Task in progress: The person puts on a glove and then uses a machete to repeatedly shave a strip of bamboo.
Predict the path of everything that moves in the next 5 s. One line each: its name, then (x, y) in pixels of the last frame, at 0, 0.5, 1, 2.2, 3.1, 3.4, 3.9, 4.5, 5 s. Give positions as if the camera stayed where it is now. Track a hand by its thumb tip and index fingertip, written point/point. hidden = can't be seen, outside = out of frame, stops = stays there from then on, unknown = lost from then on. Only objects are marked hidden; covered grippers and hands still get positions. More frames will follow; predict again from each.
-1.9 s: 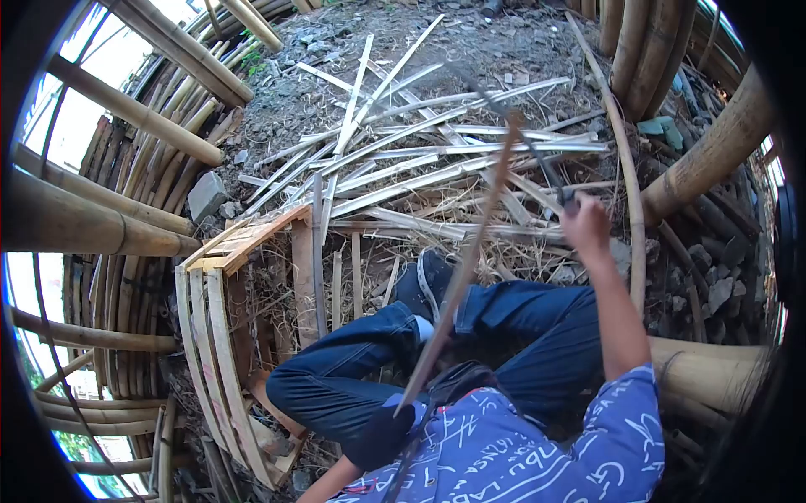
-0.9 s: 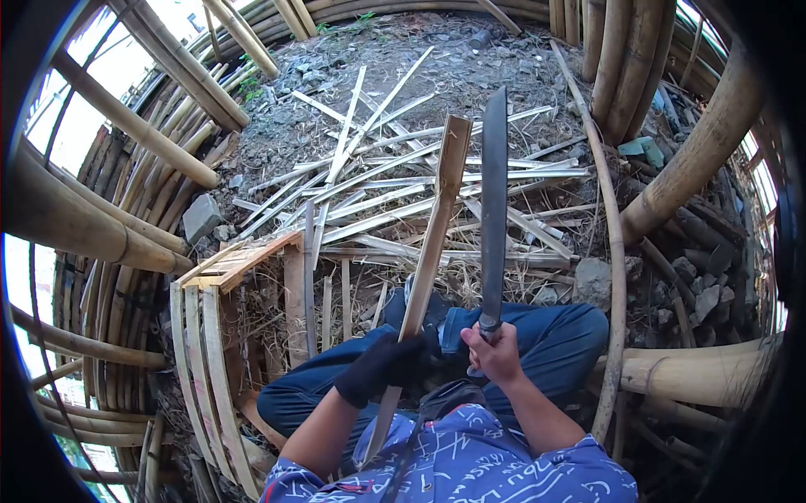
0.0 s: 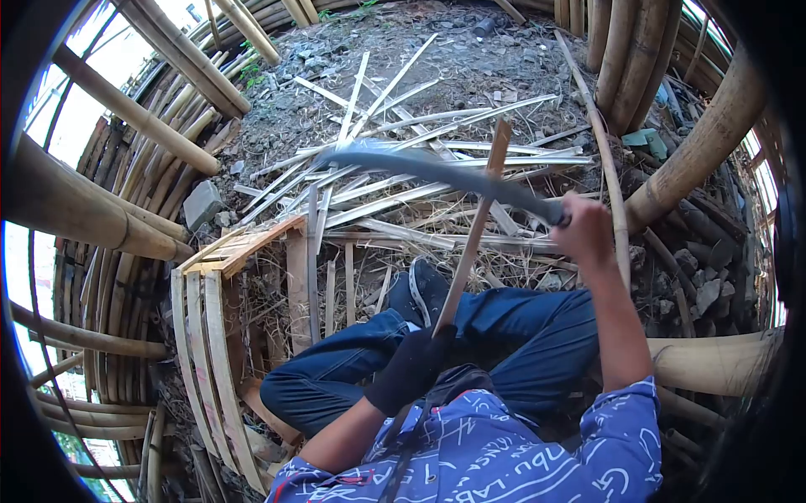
long steel machete: (453, 175) (422, 286) (443, 172) (407, 241) (422, 273) (427, 243) (428, 235) (431, 282) (442, 215)
split bamboo strip: (453, 296) (441, 272) (435, 294) (429, 294) (434, 299) (434, 299) (425, 302) (426, 306) (418, 306)
left hand: (450, 347)/(451, 336) (437, 315)/(441, 340) (430, 334)/(432, 354) (415, 337)/(417, 357) (422, 360)/(430, 351) (425, 355)/(433, 349) (423, 343)/(426, 354) (414, 353)/(419, 353) (407, 352)/(409, 357)
right hand: (557, 218)/(563, 212) (527, 269)/(534, 267) (537, 233)/(543, 229) (517, 284)/(524, 282) (533, 257)/(539, 253) (535, 251)/(538, 249) (531, 239)/(535, 238) (520, 249)/(525, 247) (523, 250)/(525, 246)

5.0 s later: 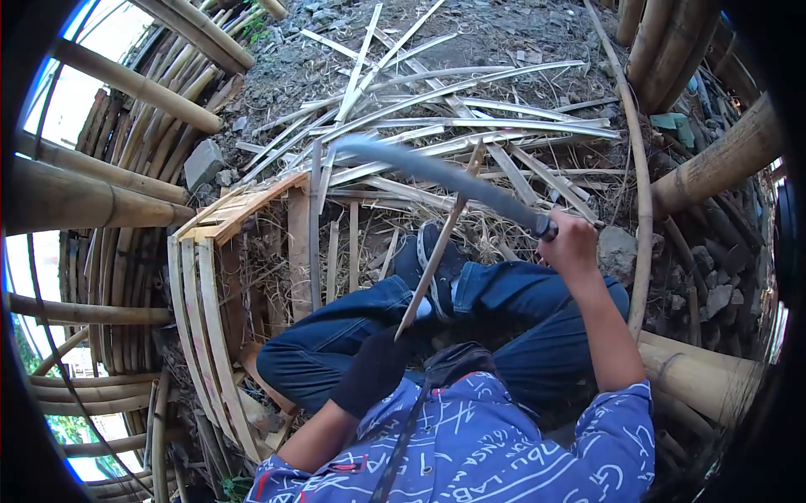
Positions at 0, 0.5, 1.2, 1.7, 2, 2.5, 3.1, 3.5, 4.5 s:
long steel machete: (456, 180) (484, 210) (399, 271) (504, 166) (563, 216) (391, 263) (440, 225) (458, 206) (410, 257)
split bamboo strip: (423, 284) (418, 300) (457, 279) (449, 304) (435, 291) (454, 285) (451, 296) (451, 301) (450, 284)
left hand: (408, 336)/(410, 340) (415, 347)/(427, 333) (458, 323)/(457, 315) (443, 338)/(439, 333) (434, 327)/(430, 325) (450, 321)/(447, 316) (449, 327)/(442, 322) (456, 330)/(442, 328) (447, 332)/(439, 335)
right hand: (544, 228)/(548, 224) (452, 315)/(465, 315) (494, 293)/(500, 288) (557, 235)/(561, 233) (552, 262)/(563, 264) (469, 323)/(475, 318) (512, 277)/(516, 271) (518, 275)/(527, 270) (467, 330)/(480, 321)

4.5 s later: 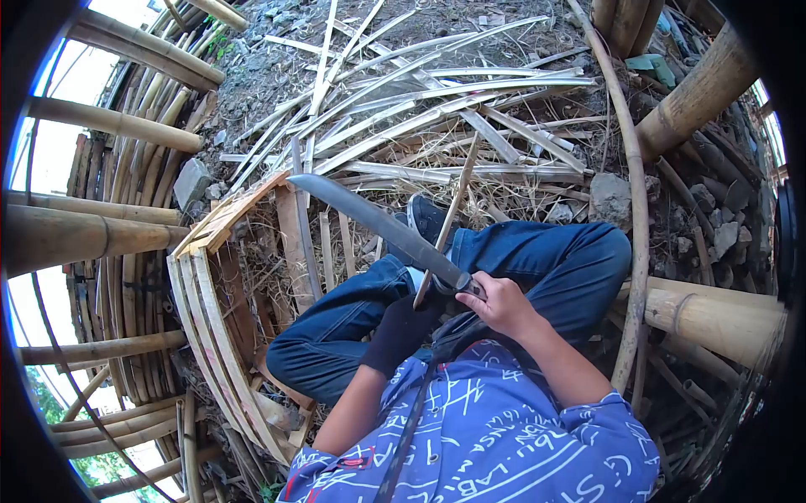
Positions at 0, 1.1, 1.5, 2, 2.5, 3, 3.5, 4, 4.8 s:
long steel machete: (390, 230) (422, 190) (417, 196) (448, 275) (473, 170) (522, 155) (374, 244) (459, 158) (400, 249)
split bamboo strip: (436, 251) (409, 283) (401, 285) (381, 277) (435, 270) (439, 278) (430, 258) (451, 281) (449, 270)
left hand: (440, 300)/(434, 305) (419, 327)/(399, 339) (411, 338)/(390, 349) (390, 314)/(400, 343) (447, 313)/(441, 326) (438, 326)/(434, 330) (438, 298)/(444, 287) (445, 302)/(441, 300) (448, 297)/(438, 296)
right hand: (459, 295)/(473, 285) (504, 250)/(517, 237) (489, 267)/(505, 257) (442, 325)/(460, 323) (431, 275)/(443, 280) (464, 253)/(468, 257) (460, 303)/(465, 297) (507, 239)/(514, 239) (494, 254)/(503, 252)

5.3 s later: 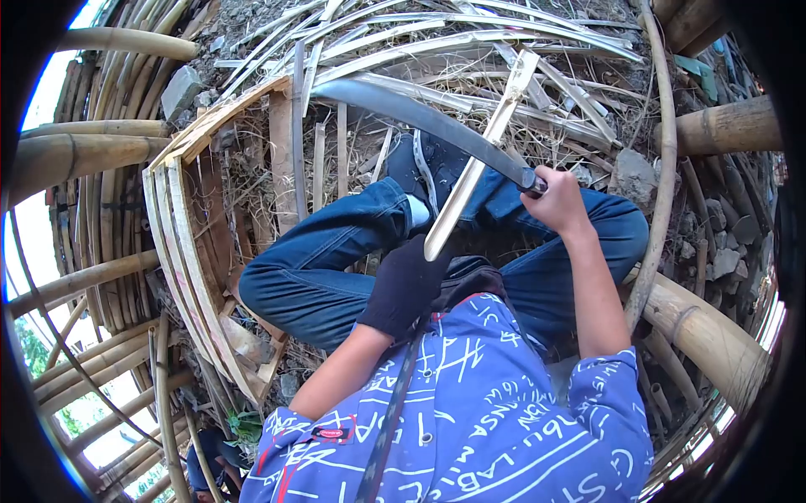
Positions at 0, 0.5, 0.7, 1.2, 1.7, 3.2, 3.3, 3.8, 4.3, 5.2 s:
long steel machete: (441, 126) (431, 141) (430, 121) (476, 92) (474, 78) (432, 108) (450, 174) (424, 104) (460, 89) (472, 54)
split bamboo strip: (447, 223) (443, 209) (440, 200) (453, 215) (452, 214) (425, 207) (440, 216) (418, 205) (423, 213) (415, 218)
left hand: (448, 248)/(434, 246) (453, 237)/(443, 239) (445, 232)/(438, 242) (449, 245)/(439, 238) (449, 260)/(444, 248) (403, 315)/(402, 301) (401, 321)/(402, 303) (403, 318)/(388, 311) (392, 332)/(392, 318) (387, 323)/(379, 327)
right hand: (527, 186)/(536, 184) (524, 182)/(535, 183) (510, 200)/(520, 200) (546, 157)/(553, 157) (558, 147)/(565, 147) (574, 135)/(580, 132) (578, 135)/(583, 132) (570, 125)/(578, 124) (582, 107)/(587, 111) (590, 110)/(593, 107)

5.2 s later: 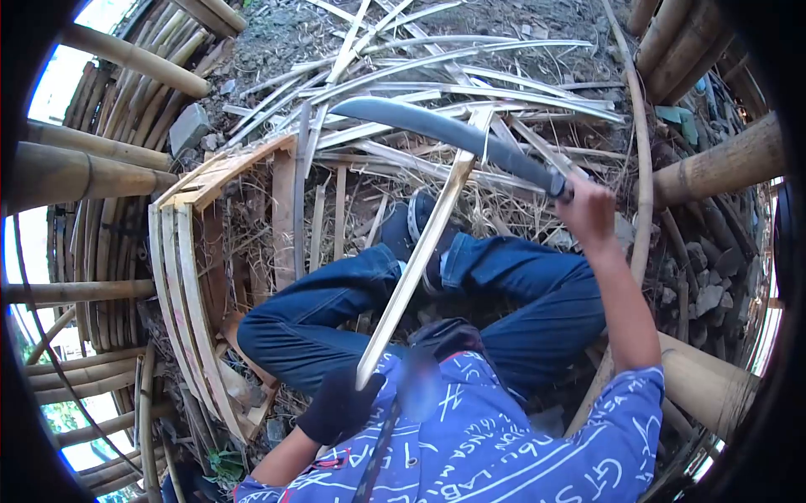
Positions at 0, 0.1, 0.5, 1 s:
long steel machete: (463, 136) (450, 185) (550, 109) (504, 195)
split bamboo strip: (407, 287) (417, 287) (363, 265) (372, 230)
left hand: (380, 378)/(372, 381) (381, 381)/(370, 383) (360, 354)/(349, 364) (389, 296)/(386, 307)
right hand: (567, 185)/(569, 183) (567, 186)/(569, 183) (579, 193)/(585, 194) (474, 273)/(489, 267)

